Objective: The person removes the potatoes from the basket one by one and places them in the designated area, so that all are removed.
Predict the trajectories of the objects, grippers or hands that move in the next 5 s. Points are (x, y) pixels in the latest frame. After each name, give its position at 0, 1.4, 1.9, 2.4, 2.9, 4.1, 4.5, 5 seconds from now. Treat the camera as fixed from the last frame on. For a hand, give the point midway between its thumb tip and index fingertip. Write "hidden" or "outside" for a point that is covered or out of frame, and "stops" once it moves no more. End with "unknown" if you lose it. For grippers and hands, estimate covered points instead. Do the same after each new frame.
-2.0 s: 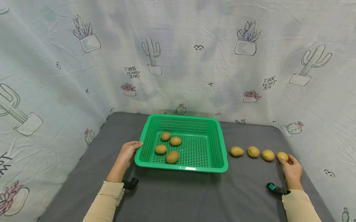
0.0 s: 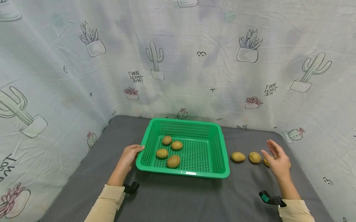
right hand: (266, 146) (224, 135) (208, 132) (196, 129) (186, 123) (178, 127) (175, 135) (175, 141)

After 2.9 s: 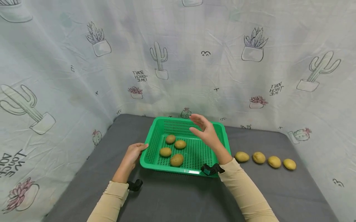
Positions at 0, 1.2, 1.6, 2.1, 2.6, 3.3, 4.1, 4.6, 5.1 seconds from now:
yellow potato: (180, 144) (180, 144) (180, 144) (180, 144) (180, 144) (180, 144) (181, 144) (182, 137) (185, 131)
right hand: (190, 122) (181, 126) (179, 134) (178, 140) (177, 142) (177, 144) (178, 144) (179, 138) (181, 131)

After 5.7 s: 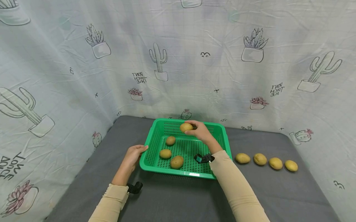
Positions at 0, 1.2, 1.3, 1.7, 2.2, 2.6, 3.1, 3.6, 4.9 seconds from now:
yellow potato: (186, 128) (189, 129) (190, 130) (198, 132) (216, 137) (227, 143) (241, 152) (246, 164) (243, 173)
right hand: (183, 127) (186, 128) (187, 129) (195, 132) (214, 137) (226, 143) (240, 153) (246, 165) (241, 174)

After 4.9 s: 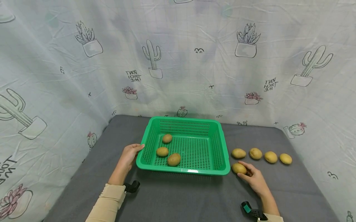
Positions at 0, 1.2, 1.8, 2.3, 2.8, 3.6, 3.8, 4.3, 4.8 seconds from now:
right hand: (237, 169) (240, 167) (247, 164) (246, 163) (243, 160) (231, 146) (226, 142) (214, 133) (204, 127)

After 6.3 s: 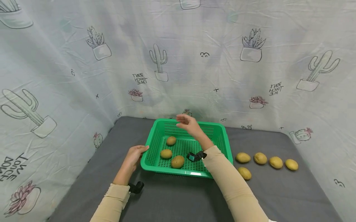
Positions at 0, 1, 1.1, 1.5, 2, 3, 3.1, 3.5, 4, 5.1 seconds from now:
brownish potato: (171, 141) (171, 141) (171, 141) (171, 140) (171, 140) (172, 138) (172, 137) (172, 132) (173, 124) (190, 132)
right hand: (174, 121) (171, 136) (171, 136) (169, 138) (167, 140) (168, 139) (168, 138) (168, 132) (170, 123) (187, 132)

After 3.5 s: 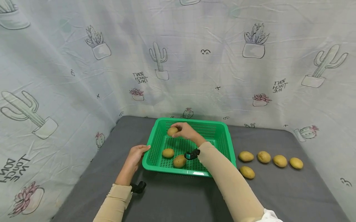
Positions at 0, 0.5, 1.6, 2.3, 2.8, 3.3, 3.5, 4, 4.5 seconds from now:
brownish potato: (173, 132) (174, 123) (192, 132) (223, 140) (245, 149) (260, 157) (262, 159) (263, 166) (263, 170)
right hand: (169, 132) (171, 123) (189, 132) (222, 140) (244, 149) (258, 156) (261, 159) (262, 166) (262, 169)

